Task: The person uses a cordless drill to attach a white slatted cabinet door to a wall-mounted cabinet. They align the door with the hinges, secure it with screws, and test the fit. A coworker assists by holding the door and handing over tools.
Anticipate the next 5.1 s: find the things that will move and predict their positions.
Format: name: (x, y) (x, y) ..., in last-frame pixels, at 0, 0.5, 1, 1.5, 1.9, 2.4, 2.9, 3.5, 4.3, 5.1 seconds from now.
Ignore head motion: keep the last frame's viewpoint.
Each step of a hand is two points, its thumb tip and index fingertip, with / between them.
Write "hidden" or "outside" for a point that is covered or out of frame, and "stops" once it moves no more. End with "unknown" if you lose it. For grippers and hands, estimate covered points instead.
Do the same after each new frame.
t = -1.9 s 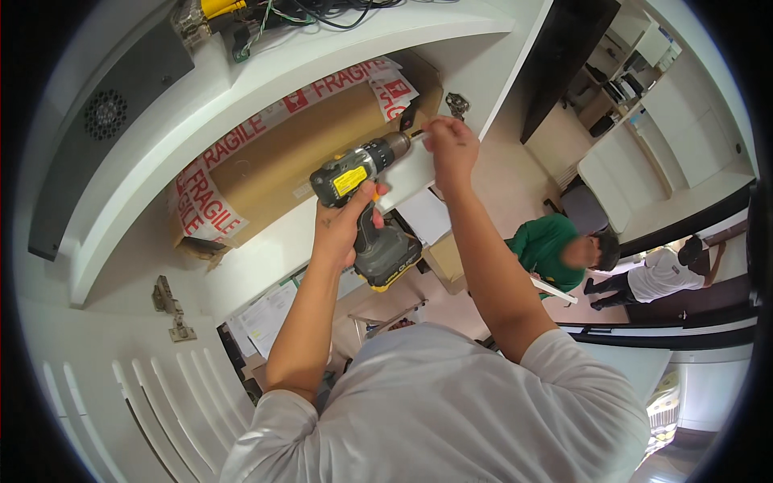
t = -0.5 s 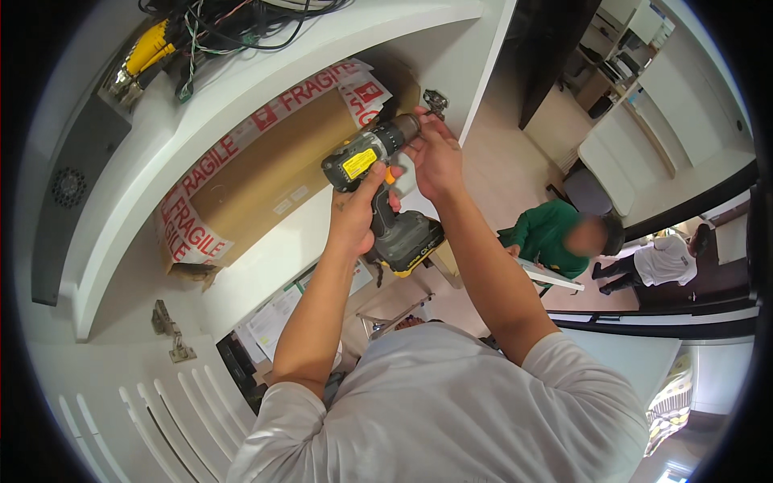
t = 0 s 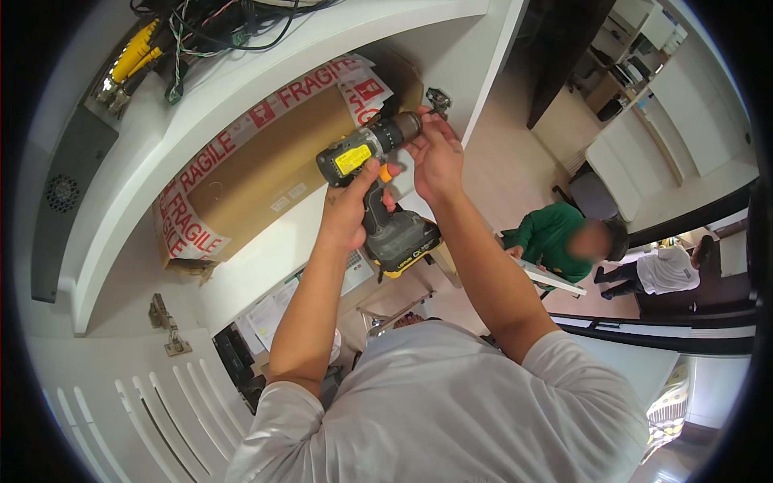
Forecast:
gray and yellow cordless drill: (374, 193) (371, 192) (367, 191) (367, 192) (365, 193) (367, 196) (353, 210) (353, 212) (384, 199) (386, 200)
left hand: (376, 161)/(382, 162) (376, 159)/(382, 167) (369, 157)/(377, 164) (369, 159)/(375, 166) (368, 160)/(373, 164) (372, 161)/(378, 170) (358, 177)/(363, 179) (358, 177)/(362, 179) (387, 172)/(391, 170) (370, 165)/(394, 169)
right hand: (427, 115)/(421, 108) (426, 119)/(421, 107) (430, 117)/(424, 106) (435, 115)/(425, 106) (437, 110)/(428, 106) (432, 109)/(426, 109) (423, 115)/(410, 120) (419, 134)/(418, 132) (433, 118)/(423, 113) (431, 116)/(423, 114)

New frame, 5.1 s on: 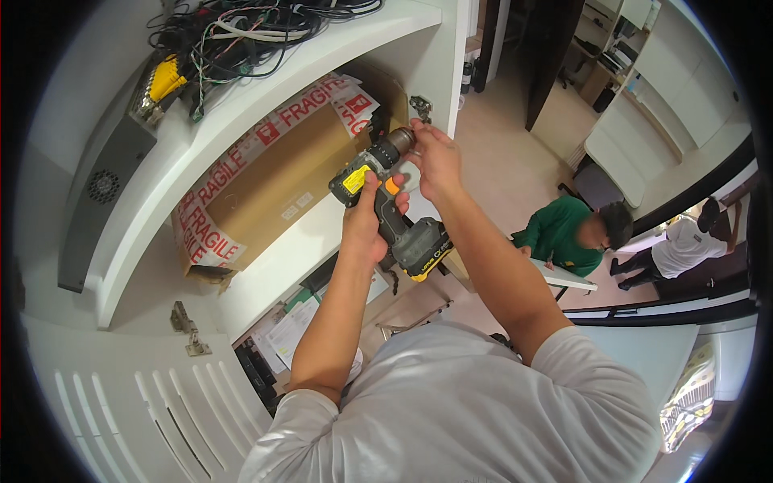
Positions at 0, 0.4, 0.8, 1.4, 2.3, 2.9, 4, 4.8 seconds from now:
gray and yellow cordless drill: (385, 203) (389, 203) (387, 202) (381, 202) (361, 205) (349, 222) (341, 230) (326, 234)
metal cabinet hinge: (420, 107) (420, 107) (420, 107) (420, 118) (419, 119) (416, 124) (403, 155) (435, 255)
left hand: (368, 172)/(390, 175) (366, 172)/(394, 180) (364, 169)/(391, 182) (360, 168)/(386, 183) (341, 169)/(367, 182) (331, 191)/(346, 199) (323, 199)/(336, 203) (309, 196)/(335, 207)
right hand: (418, 123)/(411, 122) (416, 139)/(410, 129) (418, 137)/(409, 128) (429, 125)/(410, 127) (428, 121)/(417, 122) (422, 133)/(410, 128) (396, 158)/(399, 145) (448, 245)/(438, 247)

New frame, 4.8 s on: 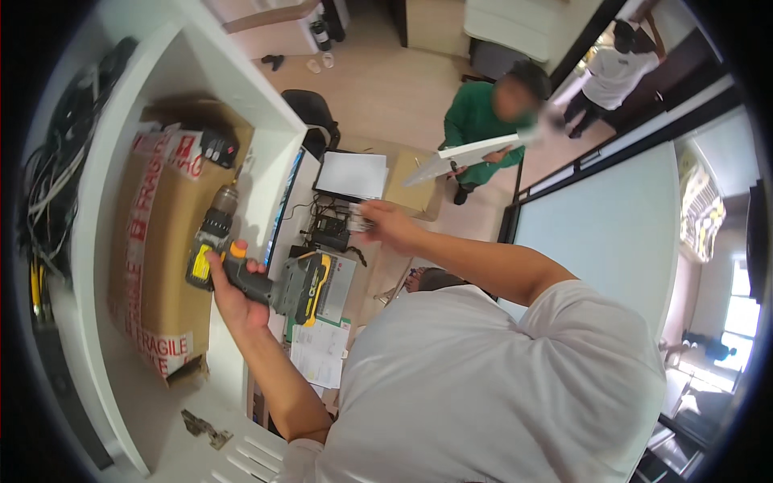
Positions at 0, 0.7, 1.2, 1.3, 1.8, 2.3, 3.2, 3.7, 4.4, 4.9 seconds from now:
gray and yellow cordless drill: (242, 274) (236, 284) (233, 290) (234, 288) (233, 289) (250, 278) hidden hidden hidden hidden
metal cabinet hinge: (359, 220) (512, 152) (490, 155) (491, 157) (459, 134) hidden hidden hidden hidden hidden
left hand: (205, 253)/(234, 245) (198, 267)/(228, 248) (193, 276)/(226, 254) (192, 278)/(225, 254) (191, 280)/(223, 252) (216, 271)/(238, 243) unknown
right hand: (366, 202)/(358, 209) (512, 153)/(511, 147) (495, 156)/(495, 153) (490, 154)/(491, 151) (475, 147)/(480, 142) (388, 152)/(384, 143) unknown

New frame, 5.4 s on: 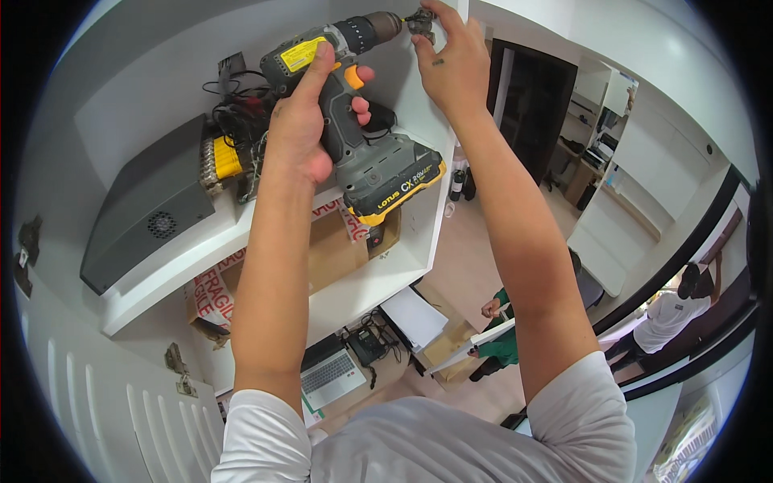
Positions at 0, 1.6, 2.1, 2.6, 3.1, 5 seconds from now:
gray and yellow cordless drill: (339, 111) (343, 148) (336, 98) (338, 97) (335, 99) (289, 169)
left hand: (328, 44)/(351, 61) (345, 29)/(357, 47) (340, 35)/(347, 49) (342, 35)/(353, 49) (340, 34)/(353, 48) (282, 95)/(303, 102)
right hand: (429, 40)/(435, 3) (437, 35)/(444, 6) (426, 42)/(432, 6) (426, 35)/outside (423, 25)/(420, 8) (414, 124)/(409, 119)

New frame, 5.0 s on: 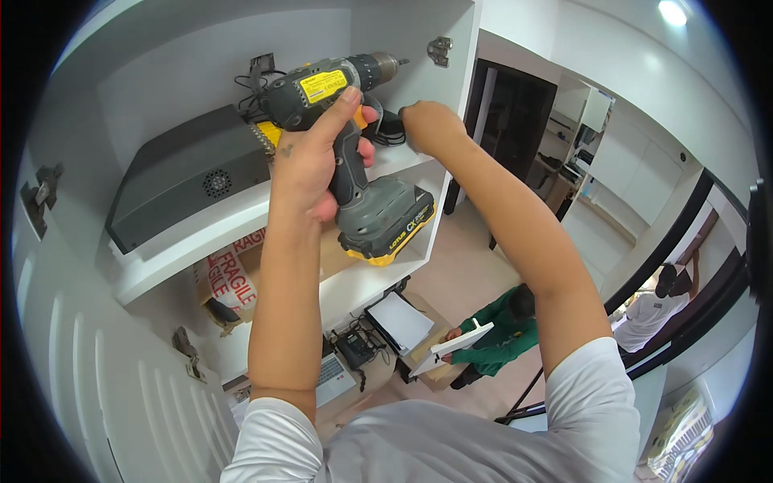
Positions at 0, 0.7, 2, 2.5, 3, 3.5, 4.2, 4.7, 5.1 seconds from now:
gray and yellow cordless drill: (348, 147) (382, 118) (375, 121) (376, 124) (375, 129) (358, 141) (355, 143) (361, 141) (375, 131)
left hand: (356, 88)/(361, 98) (390, 72)/(395, 84) (389, 77)/(390, 89) (389, 78)/(390, 91) (391, 83)/(390, 92) (369, 93)/(369, 101) (362, 93)/(365, 100) (367, 93)/(373, 102) (382, 83)/(387, 91)
right hand: (419, 131)/(415, 127) (431, 68)/(436, 45) (435, 69)/(437, 49) (436, 64)/(432, 51) (435, 65)/(433, 55) (435, 64)/(433, 54) (435, 90)/(430, 79) (436, 104)/(434, 97) (435, 69)/(442, 51)

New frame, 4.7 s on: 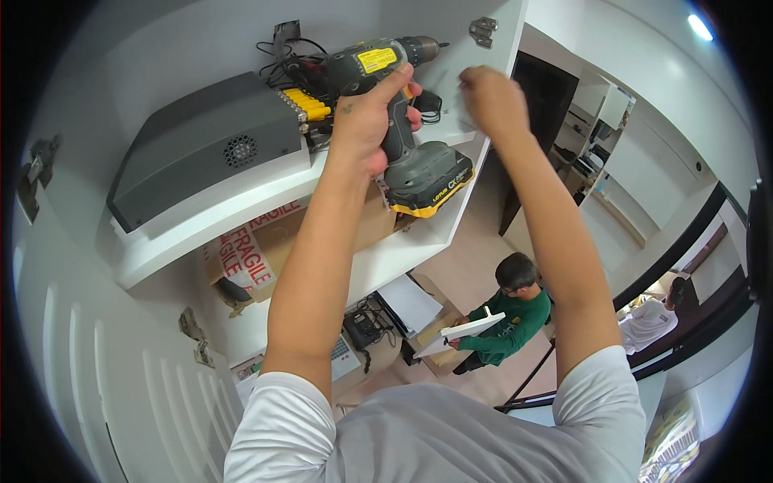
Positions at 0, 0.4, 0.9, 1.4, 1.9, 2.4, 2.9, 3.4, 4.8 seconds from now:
gray and yellow cordless drill: (397, 117) (413, 108) (420, 99) (419, 99) (415, 81) (409, 86) (409, 89) (414, 95) (328, 273)
left hand: (408, 66)/(411, 77) (425, 58)/(427, 67) (439, 51)/(438, 62) (440, 51)/(438, 60) (445, 31)/(439, 49) (442, 37)/(431, 50) (440, 40)/(432, 51) (447, 45)/(437, 55) (346, 277)/(331, 225)
right hand: (470, 86)/(468, 79) (472, 51)/(481, 34) (471, 48)/(481, 34) (470, 48)/(481, 33) (478, 58)/(492, 31) (470, 51)/(481, 33) (478, 46)/(481, 34) (475, 46)/(477, 39) (450, 110)/(453, 110)

